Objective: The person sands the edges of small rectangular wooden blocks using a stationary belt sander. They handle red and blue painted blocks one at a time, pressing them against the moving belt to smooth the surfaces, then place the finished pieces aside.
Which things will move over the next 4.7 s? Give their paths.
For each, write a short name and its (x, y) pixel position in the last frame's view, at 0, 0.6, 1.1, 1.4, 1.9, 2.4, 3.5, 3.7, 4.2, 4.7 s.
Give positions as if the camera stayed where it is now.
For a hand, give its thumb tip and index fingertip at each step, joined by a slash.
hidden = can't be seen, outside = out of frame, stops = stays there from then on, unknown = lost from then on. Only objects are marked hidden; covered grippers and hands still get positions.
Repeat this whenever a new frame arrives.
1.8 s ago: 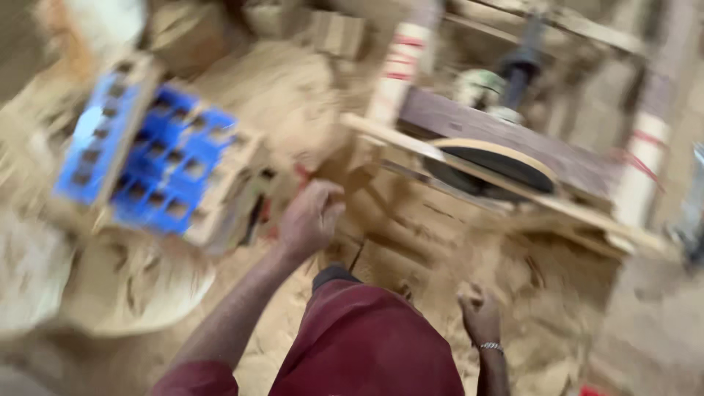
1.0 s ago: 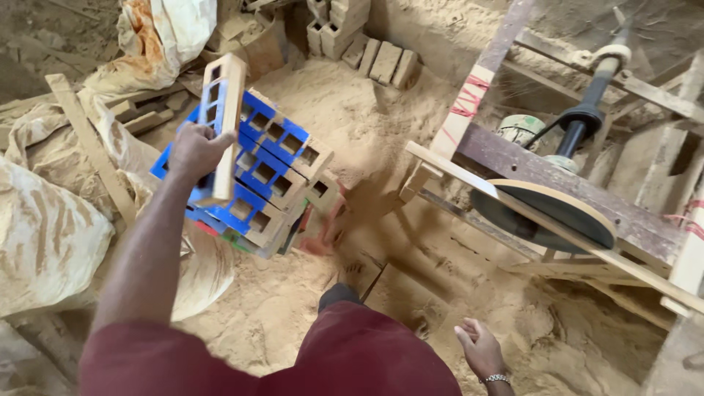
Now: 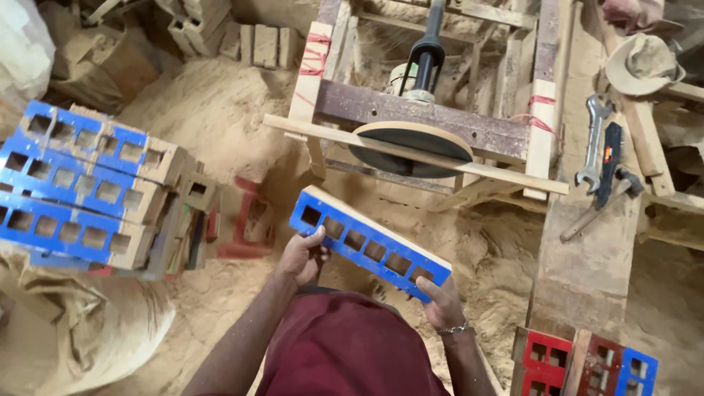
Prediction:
blue wooden block with six square holes: (371, 244) (330, 143) (337, 144) (371, 147) (434, 160) (475, 167) (372, 167) (357, 147) (399, 155) (487, 166)
left hand: (322, 229)/(323, 232) (290, 143)/(295, 154) (295, 147)/(303, 154) (325, 150)/(333, 159) (382, 162)/(387, 172) (422, 166)/(427, 178) (325, 162)/(327, 166) (316, 147)/(319, 153) (357, 158)/(361, 162) (444, 168)/(447, 176)
right hand: (421, 282)/(410, 268) (401, 164)/(379, 175) (410, 162)/(396, 174) (444, 166)/(428, 173) (502, 175)/(482, 188) (546, 180)/(523, 192) (448, 196)/(426, 202) (426, 166)/(408, 181) (470, 170)/(454, 182) (559, 183)/(536, 198)

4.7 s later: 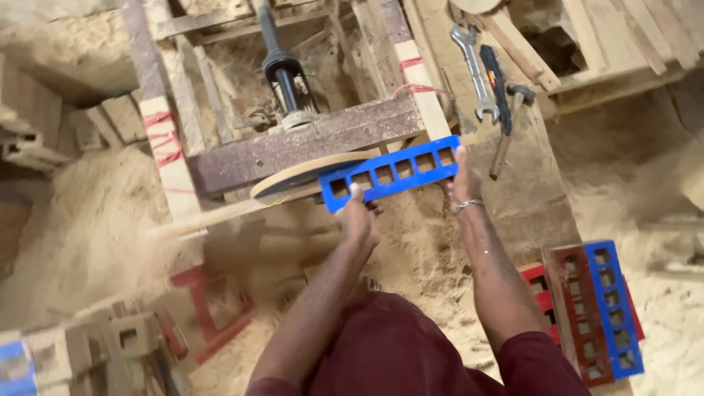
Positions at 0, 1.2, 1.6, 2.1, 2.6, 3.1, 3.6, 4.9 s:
blue wooden block with six square holes: (391, 173) (328, 275) (318, 268) (333, 262) (357, 251) (388, 236) (368, 288) (380, 243)
left hand: (356, 187)/(364, 192) (306, 247)/(325, 248) (296, 234)/(308, 243) (311, 232)/(323, 234) (338, 221)/(344, 223) (369, 207)/(372, 212) (357, 298)/(350, 265) (361, 214)/(366, 219)
right hand: (463, 149)/(451, 170) (333, 240)/(319, 248) (315, 225)/(308, 236) (337, 220)/(332, 230) (362, 208)/(356, 221) (391, 195)/(380, 212) (383, 291)/(374, 263) (383, 202)/(376, 217)

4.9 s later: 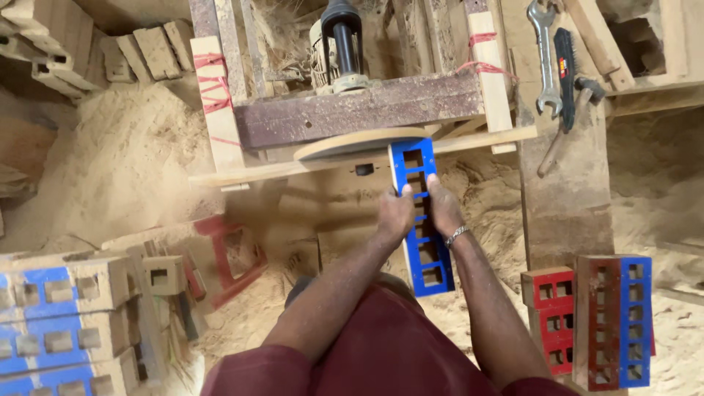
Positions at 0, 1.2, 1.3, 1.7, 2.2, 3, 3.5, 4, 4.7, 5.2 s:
blue wooden block with six square holes: (421, 217) (297, 188) (286, 182) (297, 177) (371, 160) (460, 167) (415, 258) (320, 172) (377, 164) (447, 146)
left hand: (408, 184)/(410, 191) (256, 200)/(258, 192) (245, 194)/(251, 189) (258, 188)/(260, 181) (336, 173)/(331, 165) (415, 183)/(409, 168) (357, 278)/(342, 246) (284, 188)/(287, 186) (344, 179)/(343, 177) (416, 156)/(415, 161)
right hand: (432, 175)/(418, 190) (375, 176)/(361, 195) (362, 170)/(350, 190) (375, 163)/(364, 183) (453, 145)/(439, 148) (558, 158)/(530, 161) (535, 284)/(494, 227) (398, 161)/(387, 183) (454, 147)/(440, 166) (525, 128)/(507, 146)

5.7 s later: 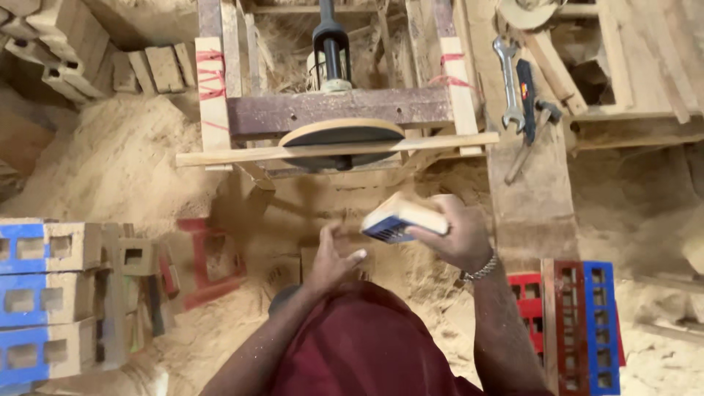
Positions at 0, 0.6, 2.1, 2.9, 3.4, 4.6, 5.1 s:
blue wooden block with six square holes: (403, 218) (347, 232) (367, 208) (423, 234) (364, 235) (374, 205) (334, 215)
left hand: (363, 252)/(339, 223) (332, 200)/(349, 205) (356, 181)/(364, 188) (404, 241)/(402, 208) (350, 230)/(356, 216) (366, 226)/(360, 218) (294, 226)/(311, 221)
right hand: (414, 230)/(431, 208) (362, 192)/(345, 194) (380, 172)/(369, 184) (431, 222)/(423, 204) (383, 216)/(373, 220) (374, 215)/(398, 209) (372, 243)/(390, 227)

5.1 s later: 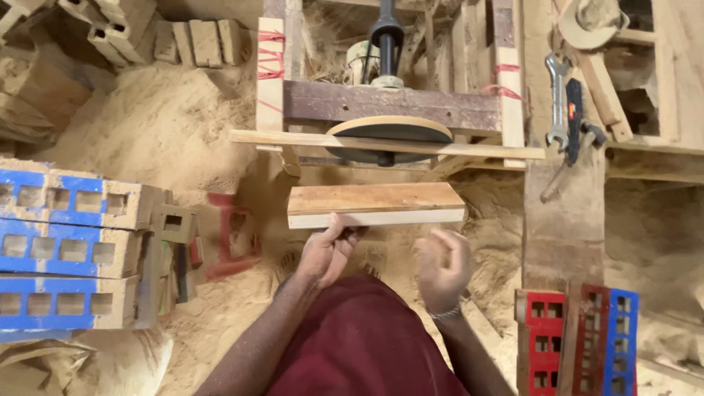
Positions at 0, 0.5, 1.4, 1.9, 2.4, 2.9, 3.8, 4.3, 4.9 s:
blue wooden block with six square holes: (375, 205) (342, 155) (380, 132) (441, 138) (510, 143) (599, 304) (567, 365) (562, 335) hidden
left hand: (335, 212)/(350, 209) (311, 159)/(324, 159) (354, 136)/(360, 148) (417, 137)/(423, 154) (485, 147)/(491, 154) (523, 255)/(528, 259) outside (537, 382)/(551, 354) (236, 243)/(228, 235)
right hand: (419, 235)/(438, 221) (419, 154)/(403, 155) (451, 138)/(436, 146) (512, 139)/(492, 147) (589, 162)/(565, 153) outside/(663, 345) (534, 299)/(551, 318) (536, 258)/(560, 278) (402, 255)/(410, 245)

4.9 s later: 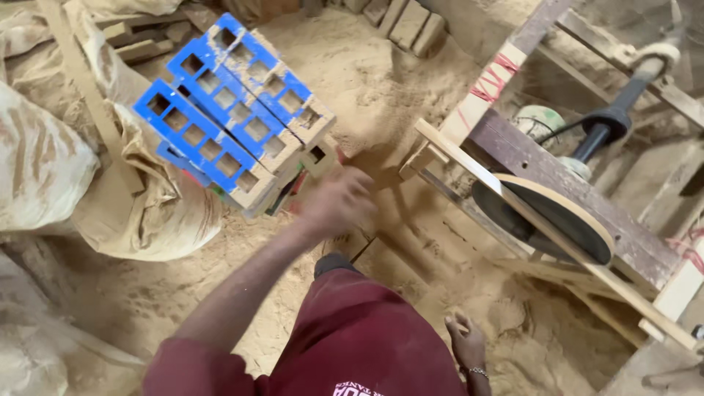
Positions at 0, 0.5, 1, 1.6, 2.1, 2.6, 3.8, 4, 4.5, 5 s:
dusty blue wooden block with six square holes: (269, 79) (276, 72) (355, 147) (433, 266) (416, 249) (436, 252) (472, 291) (471, 237) (465, 176) (475, 194)
left hand: (362, 211)/(358, 200) (327, 128)/(298, 104) (298, 139)/(321, 132) (330, 214)/(356, 219) (331, 196)/(358, 199) (363, 226)/(362, 232) (407, 244)/(421, 219) (412, 192)/(414, 187) (406, 138)/(409, 156) (417, 152)/(419, 165)
right hand: (448, 316)/(459, 312) (457, 306)/(458, 305) (453, 306)/(472, 284) (428, 293)/(444, 246) (411, 277)/(439, 241) (417, 297)/(461, 254) (532, 377)/(513, 336) (533, 299)/(503, 292) (526, 226)/(499, 230) (545, 240)/(518, 243)

